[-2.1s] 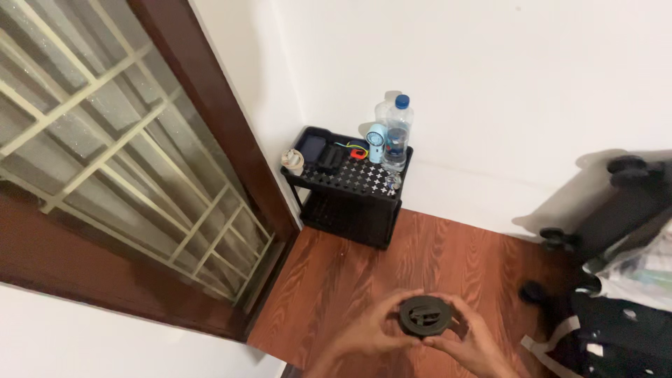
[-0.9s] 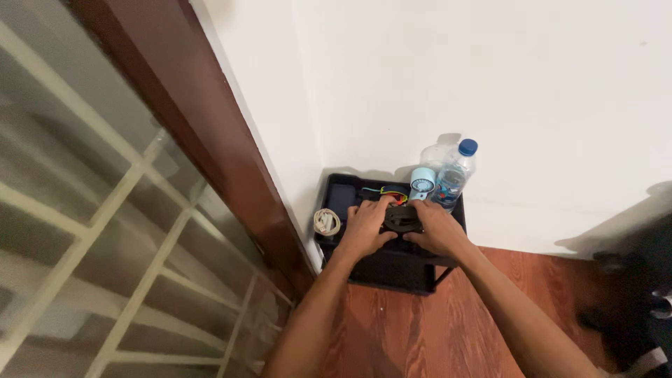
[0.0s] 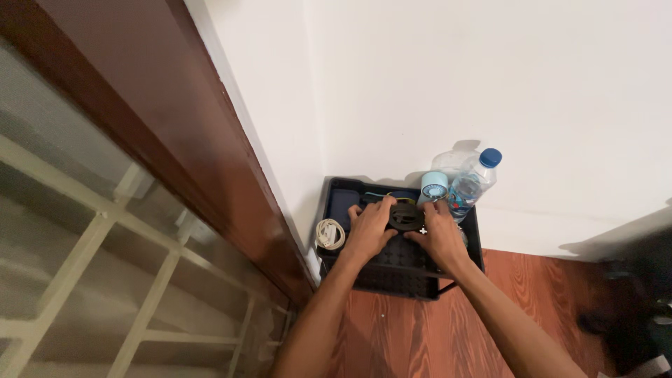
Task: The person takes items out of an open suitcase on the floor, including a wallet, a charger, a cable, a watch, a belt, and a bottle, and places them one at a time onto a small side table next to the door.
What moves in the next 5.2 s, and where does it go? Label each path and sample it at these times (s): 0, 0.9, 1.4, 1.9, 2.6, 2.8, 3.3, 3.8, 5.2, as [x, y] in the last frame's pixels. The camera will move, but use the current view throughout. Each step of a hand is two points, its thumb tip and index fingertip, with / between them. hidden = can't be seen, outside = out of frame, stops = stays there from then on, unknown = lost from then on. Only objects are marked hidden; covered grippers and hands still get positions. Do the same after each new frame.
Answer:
left hand: [395, 232]/[394, 204] [394, 232]/[394, 204] [396, 235]/[396, 205] [391, 234]/[393, 203] [477, 345]/[475, 334] outside outside outside outside
right hand: [409, 235]/[420, 208] [415, 235]/[424, 205] [415, 237]/[423, 204] [412, 237]/[422, 205] [540, 335]/[545, 323] outside outside outside outside

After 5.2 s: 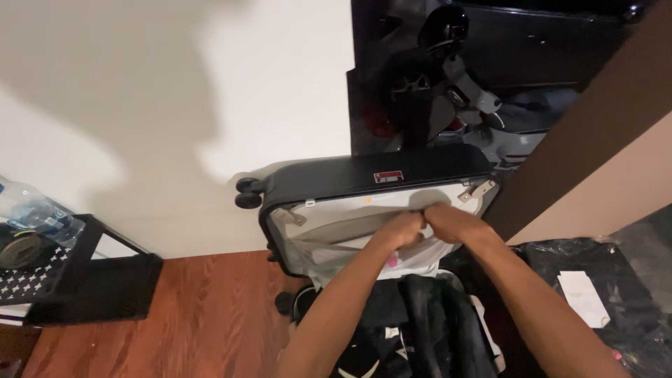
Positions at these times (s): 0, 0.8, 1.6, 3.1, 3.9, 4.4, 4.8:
tan canvas belt: hidden hidden hidden [420, 221] [403, 298] [364, 319] [340, 337]
left hand: [422, 237]/[426, 228] [405, 255]/[405, 250] [404, 257]/[403, 249] [422, 225]/[409, 205] [404, 315]/[394, 268] [351, 329]/[351, 298] [325, 348]/[332, 326]
right hand: [441, 225]/[431, 224] [434, 242]/[432, 241] [428, 248]/[430, 244] [431, 232]/[431, 195] [424, 291]/[418, 267] [422, 324]/[415, 305] [394, 356]/[391, 333]

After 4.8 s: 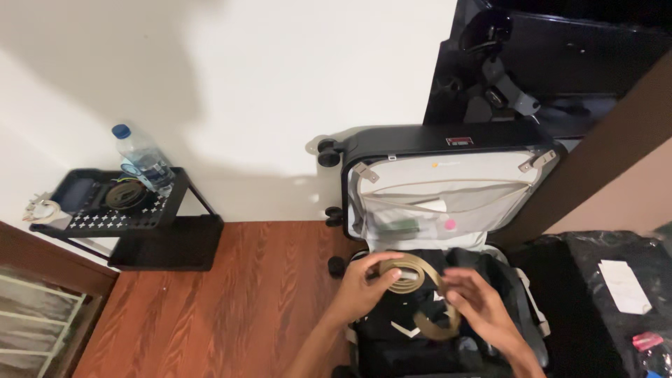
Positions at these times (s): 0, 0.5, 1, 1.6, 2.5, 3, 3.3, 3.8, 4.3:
tan canvas belt: [404, 274] [390, 277] [396, 266] [401, 266] [391, 278] [390, 271] [397, 274] [390, 286] [391, 280]
left hand: [398, 274]/[402, 258] [385, 275]/[388, 258] [389, 263]/[385, 255] [406, 282]/[396, 295] [392, 278]/[389, 253] [393, 270]/[381, 261] [400, 280]/[383, 278] [395, 284]/[387, 269] [389, 282]/[374, 286]
right hand: [450, 295]/[446, 278] [436, 286]/[424, 273] [415, 289]/[414, 280] [414, 273]/[410, 255] [417, 276]/[408, 265] [410, 276]/[412, 268] [406, 274]/[404, 256] [403, 289]/[404, 274] [389, 300]/[406, 271]

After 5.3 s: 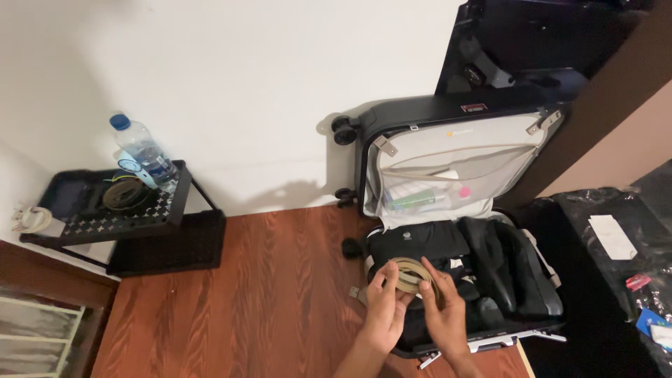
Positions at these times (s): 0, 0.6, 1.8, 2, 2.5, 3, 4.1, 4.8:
tan canvas belt: [410, 276] [425, 288] [334, 327] [293, 351] [233, 365] [171, 332] [102, 214] [125, 224]
left hand: [392, 266]/[400, 264] [417, 289]/[418, 271] [332, 339]/[316, 317] [285, 368]/[278, 328] outside/[215, 354] [149, 361]/[153, 318] [93, 230]/[93, 202] [113, 238]/[115, 212]
right hand: [421, 283]/[421, 262] [450, 284]/[442, 274] [329, 359]/[338, 304] [290, 377]/[292, 330] outside/[227, 358] [172, 355]/[167, 320] [148, 200]/[148, 189] [137, 198]/[131, 182]

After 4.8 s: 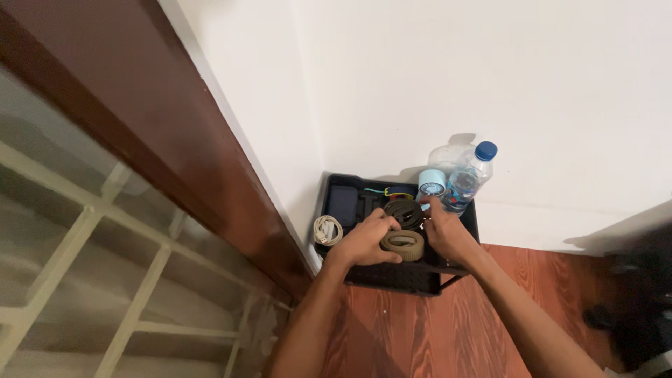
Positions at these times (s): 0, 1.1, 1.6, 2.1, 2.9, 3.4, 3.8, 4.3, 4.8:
left hand: [397, 262]/[397, 230] [382, 257]/[397, 227] [408, 256]/[396, 231] [408, 254]/[399, 228] [403, 245]/[403, 230] [400, 229]/[403, 218] [399, 233]/[401, 218] [414, 253]/[420, 239] [411, 252]/[409, 223]
right hand: [428, 220]/[423, 200] [415, 232]/[414, 215] [413, 231]/[415, 214] [420, 229]/[413, 218] [426, 229]/[420, 211] [425, 230]/[422, 211] [423, 235]/[419, 212] [433, 229]/[430, 211] [431, 233]/[432, 213]

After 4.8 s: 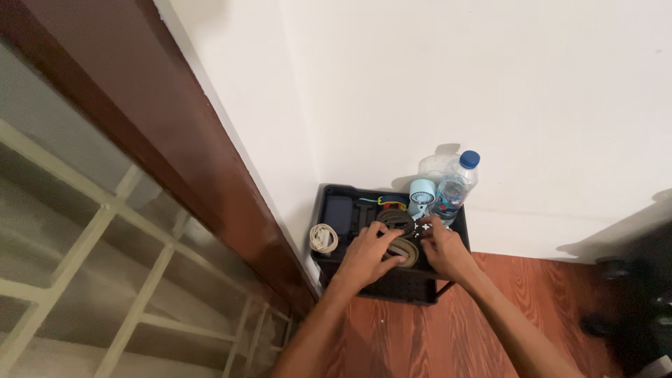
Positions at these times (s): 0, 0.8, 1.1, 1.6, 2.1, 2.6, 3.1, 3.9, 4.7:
left hand: [403, 260]/[400, 232] [393, 258]/[389, 232] [380, 241]/[377, 223] [363, 250]/[382, 225] [377, 271]/[377, 263] outside/[470, 376] outside outside outside
right hand: [423, 241]/[424, 221] [415, 247]/[415, 236] [429, 239]/[428, 230] [431, 236]/[425, 223] [453, 282]/[451, 270] outside/[478, 371] outside outside outside

